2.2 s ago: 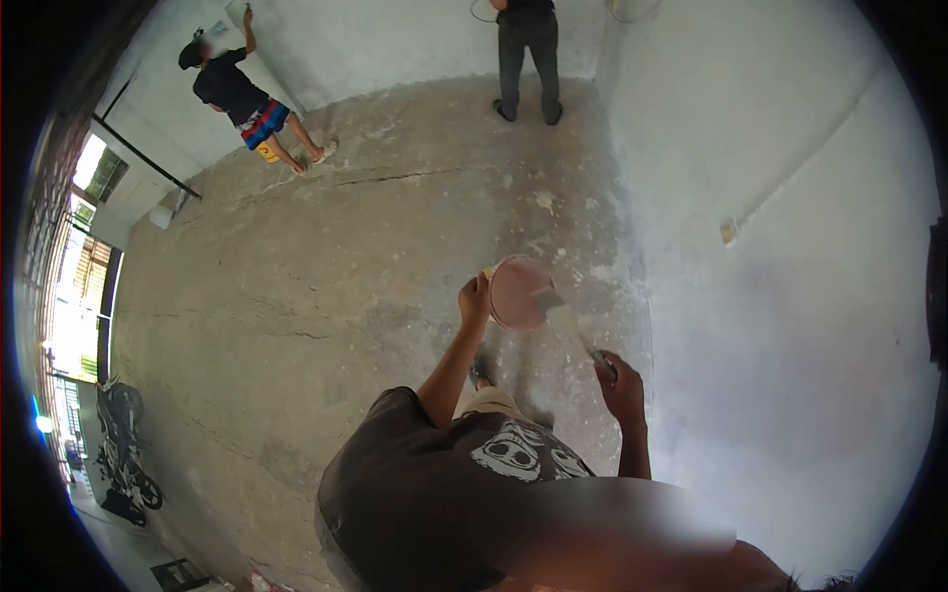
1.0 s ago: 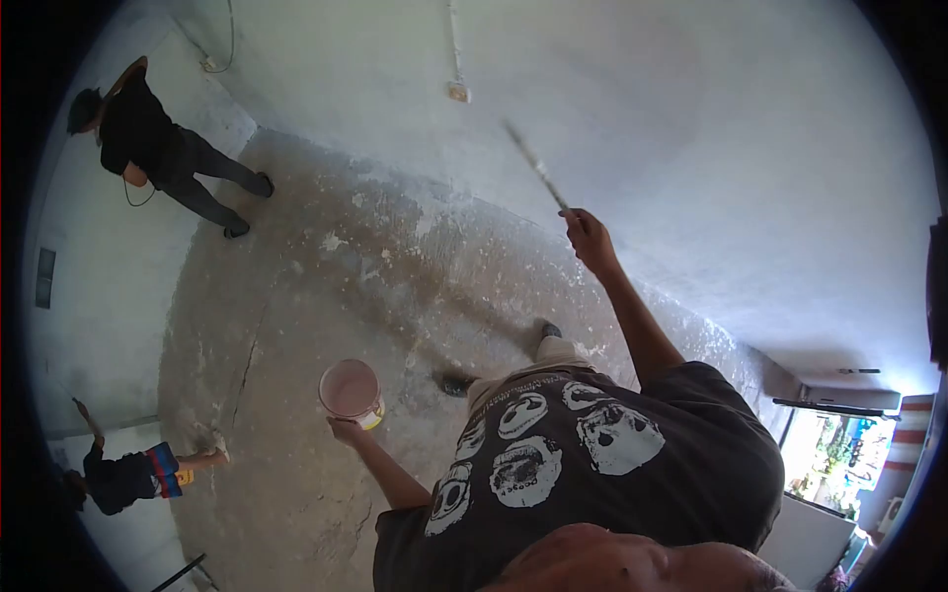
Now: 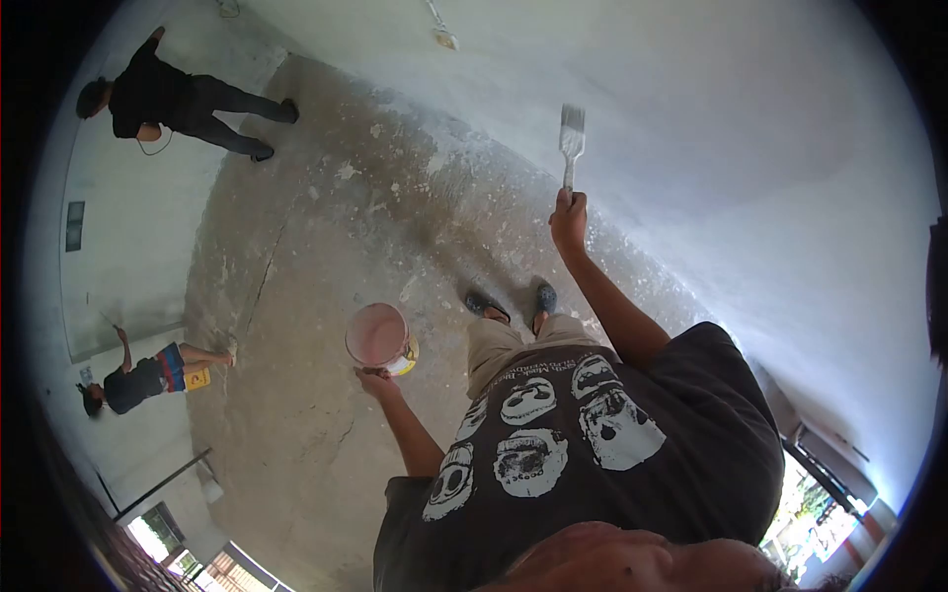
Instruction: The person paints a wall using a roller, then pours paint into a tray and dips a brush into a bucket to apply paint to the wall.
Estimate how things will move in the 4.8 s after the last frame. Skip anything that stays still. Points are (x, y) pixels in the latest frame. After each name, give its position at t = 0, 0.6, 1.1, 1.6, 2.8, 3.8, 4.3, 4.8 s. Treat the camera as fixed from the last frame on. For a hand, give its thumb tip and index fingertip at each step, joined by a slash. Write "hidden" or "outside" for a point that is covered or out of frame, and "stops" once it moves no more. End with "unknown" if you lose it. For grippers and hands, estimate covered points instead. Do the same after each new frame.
small tub of pink paint: (381, 339) (346, 315) (311, 249) (325, 269) (326, 262) (330, 249) (330, 247) (337, 244)
long-handled paintbrush: (570, 152) (560, 144) (566, 111) (543, 67) (570, 116) (580, 129) (566, 62) (563, 136)
left hand: (353, 368)/(370, 370) (319, 334)/(333, 338) (285, 268)/(301, 268) (297, 278)/(311, 282) (298, 271)/(315, 271) (298, 260)/(316, 263) (300, 258)/(321, 259) (304, 255)/(326, 254)
right hand: (564, 190)/(565, 201) (554, 158)/(544, 167) (553, 143)/(544, 152) (528, 104)/(516, 114) (559, 146)/(549, 155) (570, 154)/(560, 160) (548, 107)/(535, 112) (558, 154)/(548, 161)

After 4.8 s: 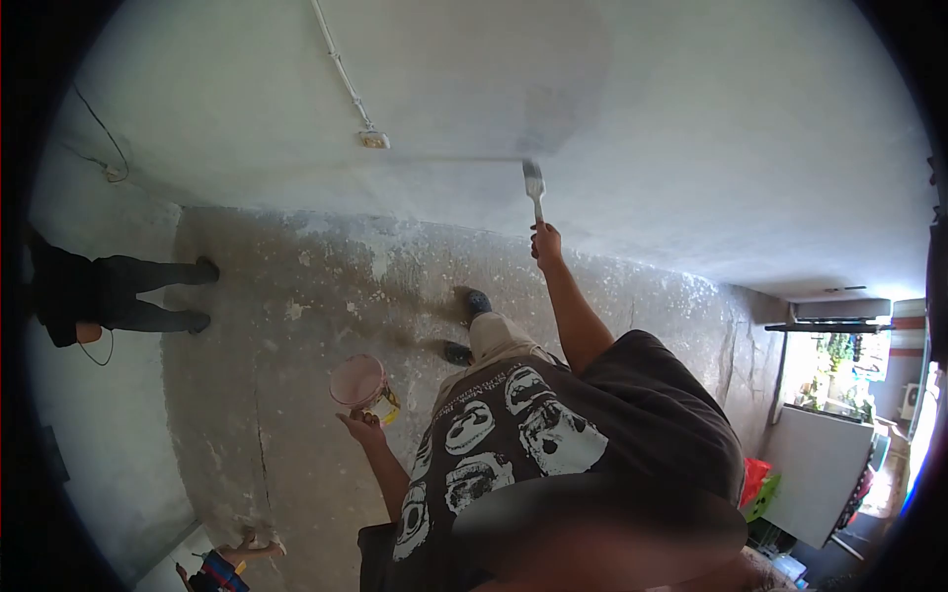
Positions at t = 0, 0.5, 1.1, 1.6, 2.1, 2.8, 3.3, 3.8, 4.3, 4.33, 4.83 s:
small tub of pink paint: (364, 388) (361, 389) (366, 390) (364, 385) (369, 392) (381, 402) (489, 477) (583, 536) (618, 561) (618, 564) outside
long-handled paintbrush: (536, 195) (544, 129) (571, 178) (575, 185) (595, 130) (565, 123) (542, 226) (452, 431) (478, 543) (470, 552) (429, 490)
left hand: (337, 414)/(358, 404) (338, 414)/(359, 405) (340, 412)/(363, 404) (341, 411)/(362, 402) (341, 413)/(363, 403) (369, 435)/(386, 422) (494, 509)/(504, 490) (594, 556)/(599, 540) (629, 574)/(629, 562) (628, 578)/(629, 565) outside
right hand: (540, 213)/(532, 223) (540, 181)/(526, 188) (570, 202)/(559, 208) (574, 213)/(565, 219) (591, 175)/(576, 180) (566, 165)/(555, 166) (571, 247)/(564, 255) (517, 414)/(506, 403) (506, 521)/(515, 510) (504, 531)/(509, 519) (456, 484)/(451, 476)

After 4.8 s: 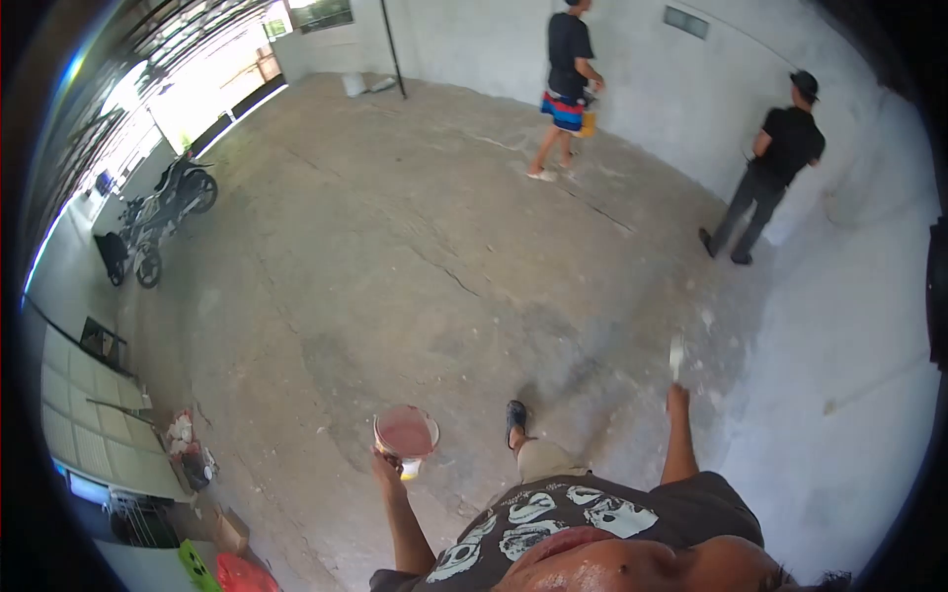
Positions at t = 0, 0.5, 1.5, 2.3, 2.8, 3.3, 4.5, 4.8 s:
small tub of pink paint: (406, 438) (361, 415) (337, 176) (343, 137) (364, 95) (381, 91) (413, 58) (421, 56)
long-handled paintbrush: (675, 366) (517, 261) (514, 259) (448, 89) (458, 85) (466, 81) (482, 71) (495, 32)
left hand: (372, 448)/(390, 458) (331, 423)/(350, 426) (317, 178)/(327, 183) (326, 137)/(335, 140) (349, 93)/(353, 98) (368, 88)/(372, 91) (404, 56)/(409, 60) (411, 52)/(416, 55)
right hand: (669, 388)/(671, 388) (538, 278)/(541, 278) (514, 262)/(518, 268) (444, 97)/(450, 102) (466, 160)/(467, 164) (465, 82)/(468, 87) (480, 71)/(482, 74) (492, 36)/(495, 36)

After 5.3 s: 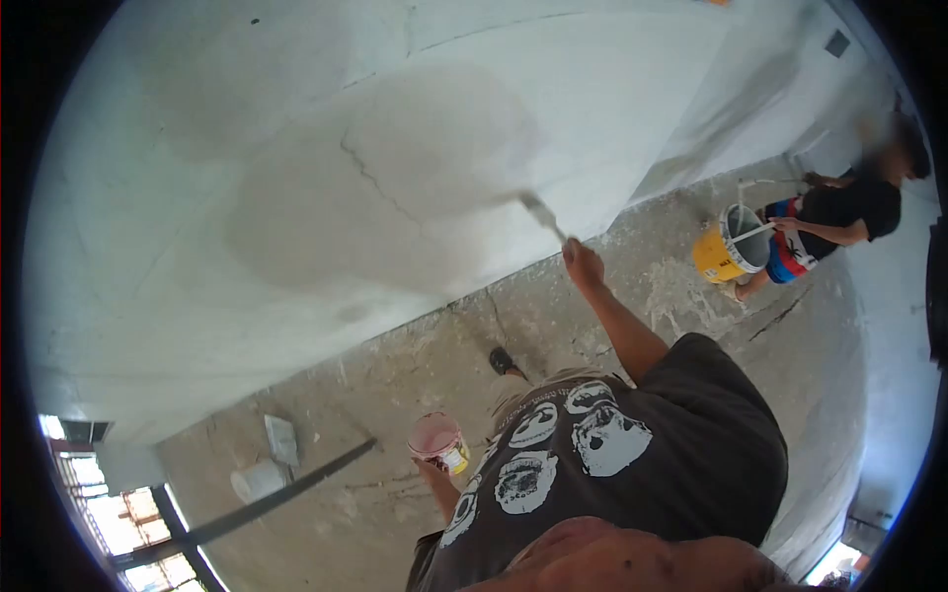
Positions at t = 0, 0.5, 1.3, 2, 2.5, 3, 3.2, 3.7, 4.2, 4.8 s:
small tub of pink paint: (438, 443) (393, 355) (400, 384) (402, 353) (409, 355) (409, 365) (409, 364) (411, 357) stops
long-handled paintbrush: (548, 221) (555, 114) (561, 111) (555, 182) (571, 134) (577, 124) (610, 91) (557, 175) (543, 191) (536, 130)
left hand: (401, 449)/(421, 449) (365, 371)/(383, 378) (372, 391)/(390, 398) (372, 360)/(390, 367) (379, 359)/(396, 368) (382, 373)/(399, 379) (382, 372)/(399, 379) (382, 363)/(398, 372) stops
right hand: (564, 248)/(571, 241) (576, 180)/(586, 163) (594, 163)/(606, 144) (579, 211)/(586, 200) (587, 189)/(594, 174) (595, 182)/(603, 164) (608, 164)/(619, 144) (581, 217)/(586, 201) (563, 237)/(567, 217) (557, 197)/(568, 174)

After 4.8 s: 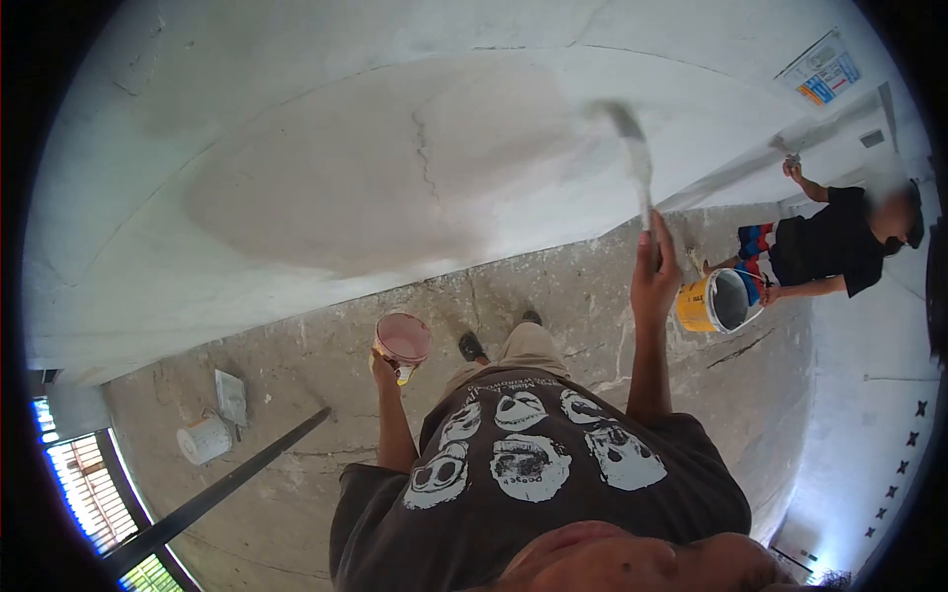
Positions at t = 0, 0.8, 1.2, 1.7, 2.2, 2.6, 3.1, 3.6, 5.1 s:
small tub of pink paint: (401, 343) (406, 340) (419, 333) (450, 368) (518, 439) (522, 451) (500, 458) (484, 460) (482, 454)
long-handled paintbrush: (638, 163) (597, 334) (582, 329) (586, 353) (585, 462) (553, 466) (537, 476) (532, 473) (544, 452)
left hand: (370, 347)/(389, 357) (375, 342)/(393, 352) (386, 337)/(403, 351) (403, 385)/(419, 396) (475, 445)/(489, 446) (498, 451)/(497, 456) (476, 459)/(478, 463) (462, 464)/(468, 464) (456, 459)/(462, 462)
right hand: (642, 238)/(654, 217) (596, 351)/(602, 359) (588, 345)/(593, 347) (596, 373)/(602, 365) (619, 478)/(618, 463) (574, 473)/(568, 461) (564, 482)/(558, 470) (574, 479)/(562, 474) (587, 457)/(581, 450)

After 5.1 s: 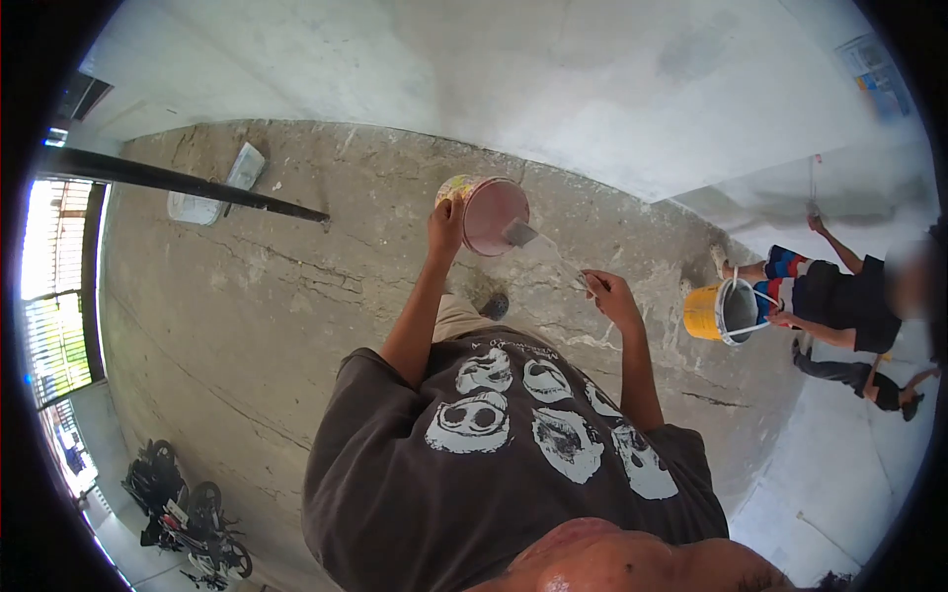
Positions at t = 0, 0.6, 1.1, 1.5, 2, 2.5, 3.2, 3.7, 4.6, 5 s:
small tub of pink paint: (484, 213) (490, 225) (500, 230) (501, 189) (506, 145) (471, 145) (376, 162) (365, 140) (354, 122) (346, 126)
long-handled paintbrush: (547, 252) (560, 267) (553, 280) (581, 244) (548, 182) (556, 196) (570, 0) outside (552, 1) (534, 54)
left hand: (459, 196)/(457, 215) (465, 208)/(462, 217) (475, 213)/(468, 228) (479, 168)/(472, 185) (482, 125)/(480, 142) (441, 127)/(446, 142) (353, 150)/(365, 162) (346, 130)/(353, 147) (337, 109)/(348, 120) (326, 116)/(340, 124)
right hand: (590, 279)/(584, 277) (594, 308)/(591, 295) (575, 320)/(572, 307) (601, 282)/(600, 268) (568, 208)/(563, 208) (576, 226)/(572, 224) (567, 37)/(580, 32) (528, 13)/(543, 9) (530, 30)/(546, 31) (525, 75)/(536, 80)

